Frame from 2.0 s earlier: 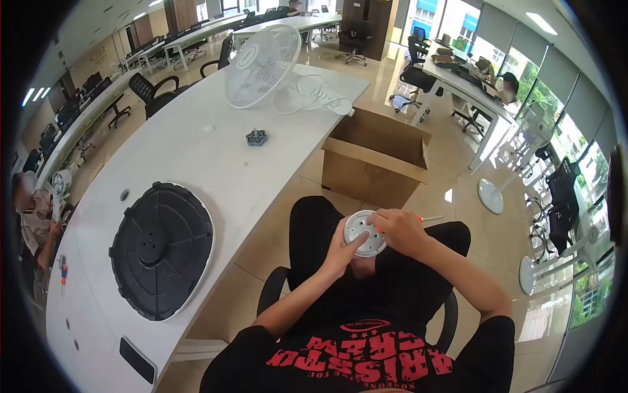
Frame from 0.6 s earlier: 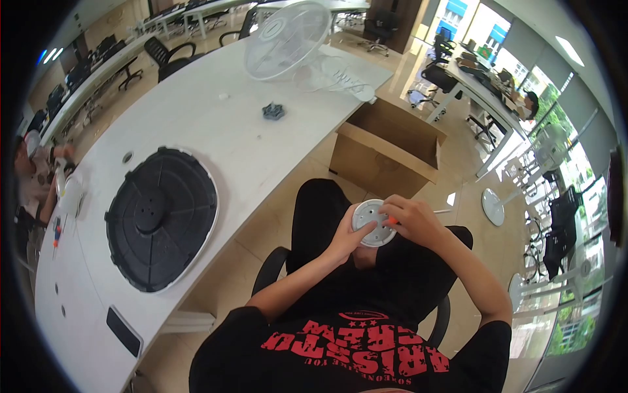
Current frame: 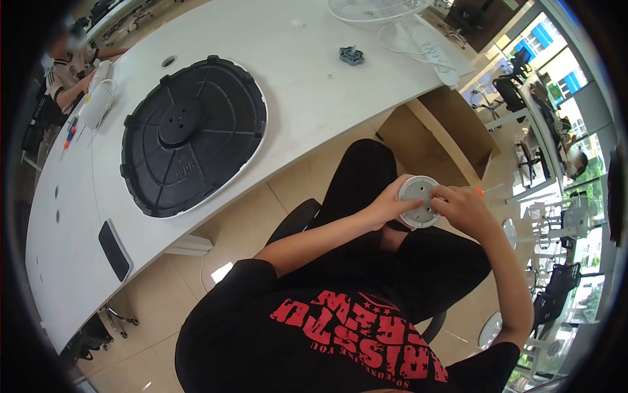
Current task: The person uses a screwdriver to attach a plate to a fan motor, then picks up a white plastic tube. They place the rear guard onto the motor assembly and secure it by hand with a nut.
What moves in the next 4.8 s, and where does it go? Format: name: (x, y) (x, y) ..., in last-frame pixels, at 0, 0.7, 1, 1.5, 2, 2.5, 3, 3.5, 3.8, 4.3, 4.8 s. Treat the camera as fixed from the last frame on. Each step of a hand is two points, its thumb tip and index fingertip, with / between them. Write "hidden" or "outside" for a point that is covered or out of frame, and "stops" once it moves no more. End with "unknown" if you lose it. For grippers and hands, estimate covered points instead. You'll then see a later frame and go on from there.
orange and blue screwdriver: (475, 195) (416, 165) (403, 125) (350, 71) (458, 144) (456, 238) (447, 228) (420, 229) (397, 236) (411, 225) (403, 232)
round metal plate with holes: (419, 201) (391, 180) (392, 177) (394, 180) (400, 185) (411, 215) (408, 207) (404, 196) stops
white flared plastic tube: (417, 206) (392, 184) (394, 181) (396, 184) (400, 188) (409, 219) (406, 210) (402, 200) stops
left hand: (423, 204)/(423, 185) (395, 176)/(399, 163) (393, 173)/(397, 164) (396, 180)/(398, 171) (401, 184)/(401, 169) (406, 231)/(412, 198) (402, 222)/(406, 189) (406, 215)/(409, 190) (404, 219)/(406, 190) (403, 214)/(409, 194) (402, 209)/(403, 188)
right hand: (440, 209)/(440, 207) (413, 173)/(402, 166) (391, 138)/(390, 131) (334, 73)/(340, 71) (471, 126)/(464, 120) (468, 220)/(461, 227) (459, 211)/(453, 217) (402, 228)/(422, 214) (384, 242)/(396, 231) (393, 231)/(404, 218) (391, 239)/(397, 227)

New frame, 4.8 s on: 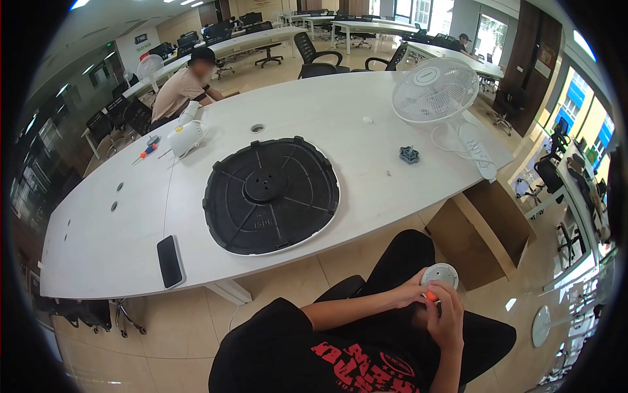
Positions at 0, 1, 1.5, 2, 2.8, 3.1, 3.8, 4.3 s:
orange and blue screwdriver: (432, 296) (436, 293) (433, 289) (446, 299) (460, 301) (468, 311) (462, 289) (426, 246)
round metal plate with holes: (442, 278) (441, 280) (441, 279) (445, 277) (445, 265) (457, 270) (426, 256) (397, 246)
white flared plastic tube: (441, 279) (452, 288) (454, 292) (454, 293) (445, 266) (454, 248) (425, 257) (397, 248)
left hand: (436, 286)/(439, 271) (436, 290)/(440, 275) (434, 283)/(437, 270) (437, 288)/(441, 274) (442, 278)/(445, 246) (451, 283)/(458, 250) (425, 266)/(428, 236) (398, 254)/(395, 232)
right hand: (422, 301)/(428, 290) (428, 300)/(433, 291) (421, 294)/(430, 284) (436, 305)/(445, 294) (451, 318)/(450, 313) (458, 327)/(462, 323) (470, 307)/(480, 294) (432, 250)/(438, 230)

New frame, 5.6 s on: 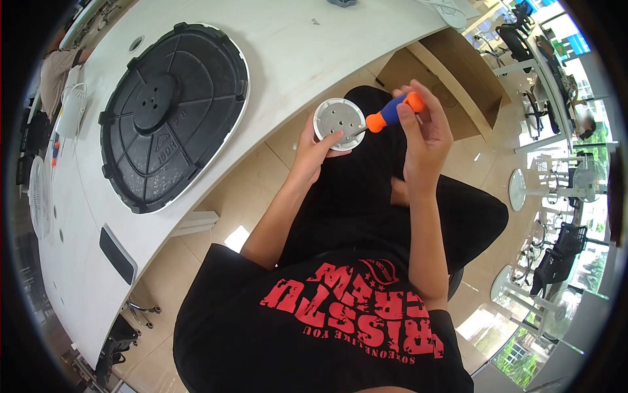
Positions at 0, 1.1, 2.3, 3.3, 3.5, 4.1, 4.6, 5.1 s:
orange and blue screwdriver: (387, 116) (365, 153) (416, 136) (419, 140) (416, 140) (414, 133) (405, 133) (412, 139)
left hand: (343, 131)/(330, 107) (340, 138)/(330, 115) (352, 141)/(336, 110) unknown
right hand: (403, 107)/(412, 82) (353, 148)/(353, 146) (401, 129)/(417, 123) (404, 132)/(421, 126) (402, 132)/(419, 126) (400, 130)/(416, 114) (400, 133)/(417, 108) (408, 134)/(423, 117)

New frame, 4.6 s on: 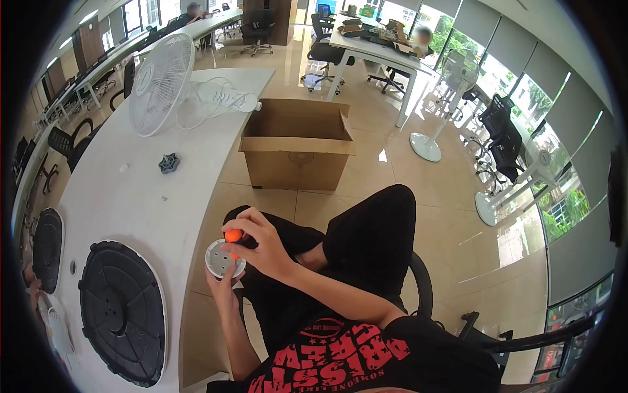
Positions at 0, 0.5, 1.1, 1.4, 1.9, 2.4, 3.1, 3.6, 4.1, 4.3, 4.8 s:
orange and blue screwdriver: (234, 243) (238, 243) (227, 246) (232, 250) (228, 245) (231, 246) (244, 242) (260, 250) (273, 255) (228, 240) (179, 202)
white flared plastic tube: (226, 262) (226, 263) (222, 267) (225, 262) (225, 263) (227, 262) (223, 262) (226, 262) (224, 263) (220, 276) (216, 276)
small metal screw: hidden hidden hidden hidden hidden hidden hidden hidden (233, 263) (213, 245) (173, 203)
right hand: (232, 244)/(227, 222) (234, 242)/(231, 226) (233, 235)/(227, 224) (234, 240)/(230, 228) (231, 237)/(227, 222) (233, 239)/(229, 225) (227, 245)/(223, 233) (241, 268)/(241, 261) (235, 265)/(235, 263) (215, 246)/(217, 244) (168, 206)/(179, 207)

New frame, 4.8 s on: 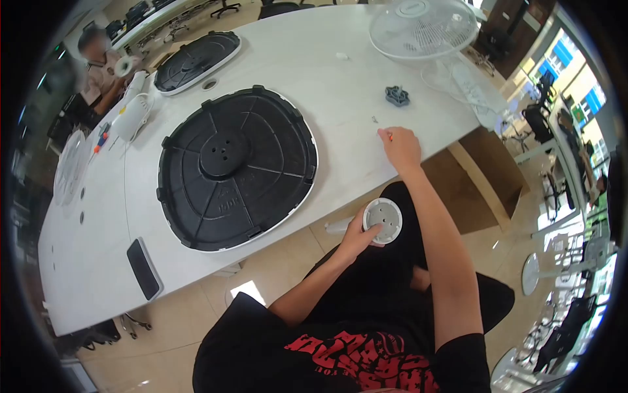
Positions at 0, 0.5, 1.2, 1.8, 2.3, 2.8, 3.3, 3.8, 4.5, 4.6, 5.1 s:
orange and blue screwdriver: (391, 139) (417, 271) (420, 277) (420, 296) (437, 310) (432, 306) (433, 310) (435, 310) (438, 310) stops
round metal plate with holes: (383, 220) (390, 227) (400, 236) (403, 258) (458, 282) (457, 265) (454, 245) (450, 219) (414, 122) stops
white flared plastic tube: (358, 224) (372, 225) (397, 237) (400, 261) (405, 268) (397, 258) (398, 263) (406, 264) (401, 259) (405, 260) (409, 265)
chrome inner pole: hidden hidden hidden hidden (345, 250) (326, 227) (326, 236) hidden hidden hidden hidden
left hand: (381, 225)/(376, 203) (390, 232)/(387, 209) (406, 252)/(404, 217) (410, 270)/(402, 239) (461, 286)/(458, 273) (460, 282)/(459, 275) (468, 286)/(468, 277) (456, 219)/(443, 207) (413, 119)/(408, 119) (414, 117)/(408, 118) (413, 117)/(399, 116)
right hand: (379, 131)/(385, 141) (412, 231)/(403, 238) (414, 235)/(402, 241) (416, 258)/(401, 254) (451, 274)/(441, 281) (437, 274)/(434, 279) (438, 281)/(436, 279) stops

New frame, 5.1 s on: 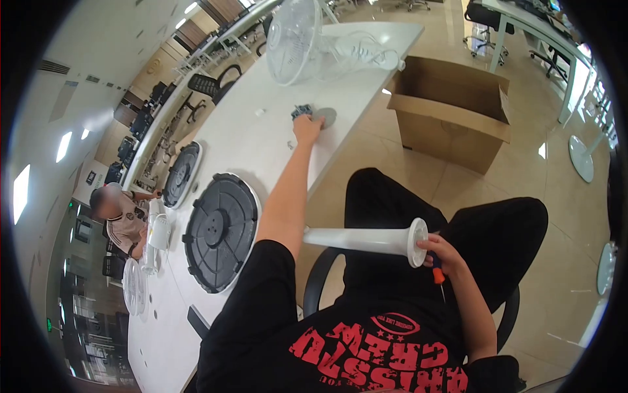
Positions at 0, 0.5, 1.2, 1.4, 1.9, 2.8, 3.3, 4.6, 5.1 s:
orange and blue screwdriver: (438, 273) (440, 274) (492, 242) (489, 233) (448, 246) (386, 270) (385, 282) (368, 276) (346, 291)
white flared plastic tube: (371, 242) (375, 241) (432, 217) (427, 216) (364, 219) (344, 274) (333, 282) (322, 282) (317, 288)
chrome inner pole: hidden (307, 239) (341, 253) (338, 248) (277, 235) (336, 276) (313, 286) (277, 291) (157, 314)
left hand: (324, 118)/(315, 126) (335, 130)/(323, 123) (362, 259)/(352, 225) (357, 255)/(348, 231) (259, 272)/(268, 217) (362, 298)/(329, 259) (313, 304)/(320, 276) (284, 308)/(290, 279) (109, 325)/(99, 304)
right hand: (418, 243)/(415, 245) (419, 246)/(416, 246) (513, 188)/(505, 198) (504, 187)/(500, 194) (456, 197)/(452, 205) (353, 264)/(370, 262) (350, 292)/(348, 276) (340, 286)/(337, 251) (324, 302)/(314, 274)

